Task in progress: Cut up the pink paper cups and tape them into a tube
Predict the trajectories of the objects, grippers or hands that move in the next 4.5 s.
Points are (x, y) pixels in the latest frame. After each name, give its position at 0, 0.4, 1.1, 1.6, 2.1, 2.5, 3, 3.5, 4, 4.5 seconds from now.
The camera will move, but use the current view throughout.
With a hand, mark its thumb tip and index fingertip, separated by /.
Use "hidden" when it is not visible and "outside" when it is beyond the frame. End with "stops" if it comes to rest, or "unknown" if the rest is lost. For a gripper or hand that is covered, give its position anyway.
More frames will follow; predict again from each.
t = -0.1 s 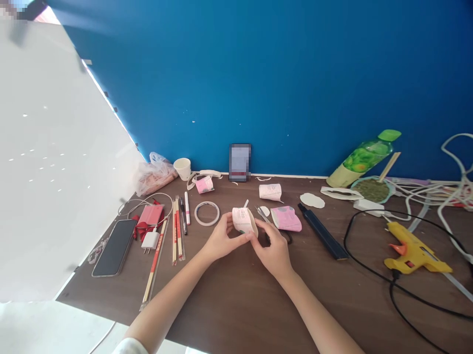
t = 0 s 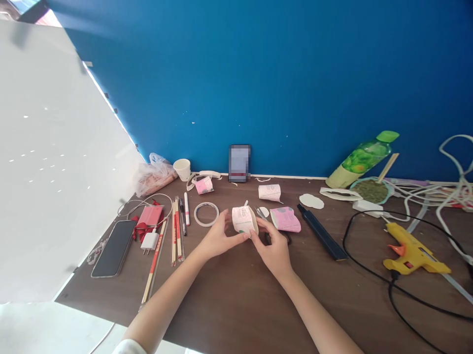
pale leaf-print paper cup section: (245, 220) (249, 218) (257, 216) (253, 218) (249, 222) (246, 221) (247, 230) (245, 230) (254, 219) (258, 218)
pink paper cup section: (205, 185) (206, 185) (226, 212) (226, 217) (223, 220) (220, 217) (221, 219) (217, 213) (221, 210) (230, 219)
left hand: (246, 235)/(236, 211) (209, 194)/(202, 178) (230, 223)/(221, 203) (222, 227)/(232, 215) (214, 220)/(232, 212) (211, 217)/(228, 209) (212, 219)/(230, 214) (207, 207)/(226, 213) (222, 223)/(226, 206) (236, 236)/(231, 209)
right hand: (252, 230)/(253, 219) (259, 223)/(262, 211) (265, 222)/(262, 211) (258, 227)/(257, 212) (259, 227)/(256, 219) (259, 228)/(253, 220) (263, 227)/(257, 230) (250, 246)/(252, 222) (264, 232)/(263, 218) (268, 229)/(261, 215)

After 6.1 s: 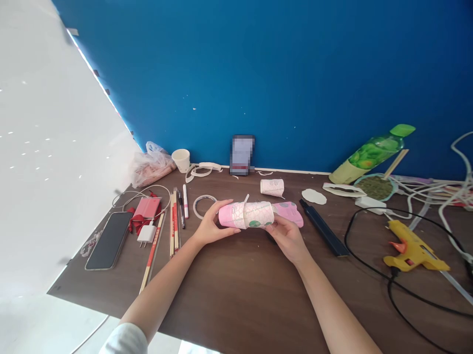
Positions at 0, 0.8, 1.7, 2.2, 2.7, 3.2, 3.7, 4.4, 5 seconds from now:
right hand: (266, 225)/(261, 213) (263, 227)/(259, 214) (272, 222)/(262, 211) (268, 222)/(262, 218) (263, 229)/(261, 226) (262, 231)/(262, 233) (261, 232)/(260, 207) (259, 234)/(257, 211) (259, 237)/(260, 205)

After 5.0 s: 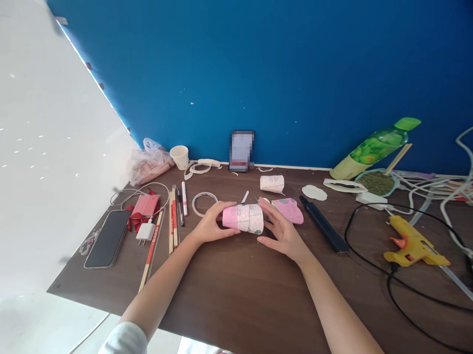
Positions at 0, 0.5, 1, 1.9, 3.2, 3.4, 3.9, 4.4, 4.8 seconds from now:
pale leaf-print paper cup section: (255, 219) (256, 218) (257, 217) (261, 217) (265, 214) (265, 213) (267, 215) (253, 205) (227, 191)
pink paper cup section: (235, 217) (235, 216) (237, 216) (240, 217) (244, 217) (244, 217) (244, 218) (234, 211) (213, 197)
left hand: (239, 233)/(237, 204) (239, 232)/(236, 202) (240, 230)/(235, 199) (240, 228)/(243, 216) (242, 232)/(243, 209) (242, 230)/(244, 211) (245, 237)/(243, 207) (232, 222)/(232, 200) (210, 205)/(213, 188)
right hand: (259, 234)/(259, 202) (262, 224)/(259, 202) (256, 228)/(260, 204) (254, 222)/(266, 222) (257, 224)/(260, 217) (256, 225)/(258, 216) (256, 224)/(263, 212) (259, 220)/(262, 204) (268, 214)/(270, 206)

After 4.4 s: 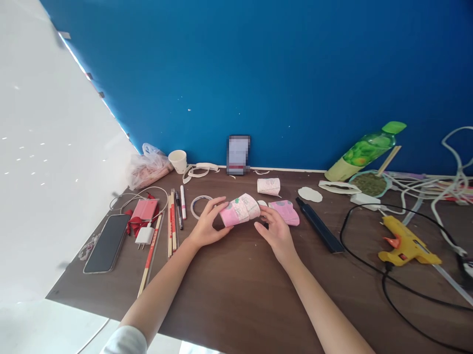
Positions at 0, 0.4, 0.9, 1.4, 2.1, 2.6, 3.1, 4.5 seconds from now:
pale leaf-print paper cup section: (249, 207) (225, 194) (217, 189) (212, 184) (210, 182) (208, 178) (208, 177) (213, 175)
pink paper cup section: (231, 213) (211, 200) (204, 195) (199, 191) (197, 186) (196, 184) (196, 181) (201, 180)
pale leaf-print paper cup section: (268, 186) (268, 186) (268, 186) (268, 186) (268, 186) (268, 186) (268, 186) (256, 192)
left hand: (229, 225)/(229, 203) (208, 208)/(211, 192) (206, 204)/(199, 186) (201, 200)/(190, 186) (195, 196)/(195, 189) (195, 195)/(195, 191) (196, 196)/(197, 191) (203, 188)/(195, 176)
right hand: (256, 222)/(258, 206) (264, 216)/(266, 209) (264, 216)/(265, 211) (261, 219)/(262, 213) (261, 220)/(261, 215) (301, 211)/(299, 204) (283, 211)/(295, 200) (252, 200)/(257, 184)

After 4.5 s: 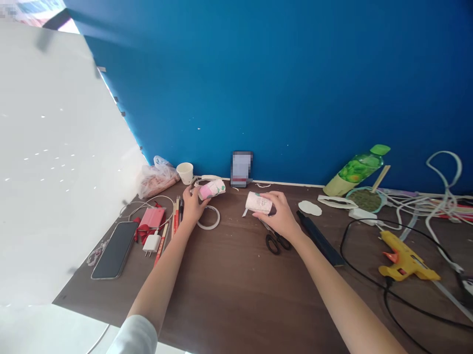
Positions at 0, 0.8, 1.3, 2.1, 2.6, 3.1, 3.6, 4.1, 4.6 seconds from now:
pale leaf-print paper cup section: (218, 187) (234, 204) (215, 193) stops
pink paper cup section: (206, 191) (219, 208) (203, 198) stops
pale leaf-print paper cup section: (259, 204) (263, 230) (253, 231) (250, 230) (251, 226) (253, 221) stops
thin white tape roll: (208, 217) (208, 217) (208, 217) (209, 216) (222, 217) (229, 219) (239, 228) stops
left hand: (208, 198)/(201, 187) (222, 215)/(215, 203) (205, 205)/(196, 194) (216, 226)/(214, 221) (228, 223)/(228, 222) (234, 232)/(236, 228) (246, 248)/(248, 239) (246, 252)/(248, 248) (245, 248)/(250, 242)
right hand: (255, 211)/(259, 196) (264, 234)/(268, 221) (251, 241)/(259, 222) (250, 239)/(254, 219) (251, 234)/(256, 216) (255, 232)/(261, 216) (253, 242)/(250, 231) (257, 241)/(256, 243) (261, 241)/(258, 244)

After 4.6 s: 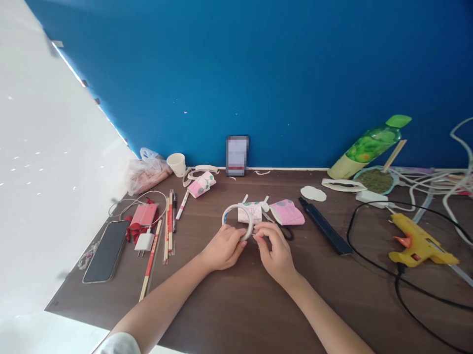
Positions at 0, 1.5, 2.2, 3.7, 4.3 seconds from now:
pale leaf-print paper cup section: (250, 212) (250, 212) (246, 224) (249, 248) (248, 233)
thin white tape roll: (237, 223) (217, 211) stops
left hand: (243, 242)/(248, 236) (226, 224)/(230, 224) (237, 232)/(239, 219) (248, 244)/(247, 235) (241, 241)/(248, 234)
right hand: (260, 235)/(257, 238) (265, 236)/(260, 237) (253, 232)/(250, 215) (255, 232)/(265, 215) (255, 241)/(247, 241)

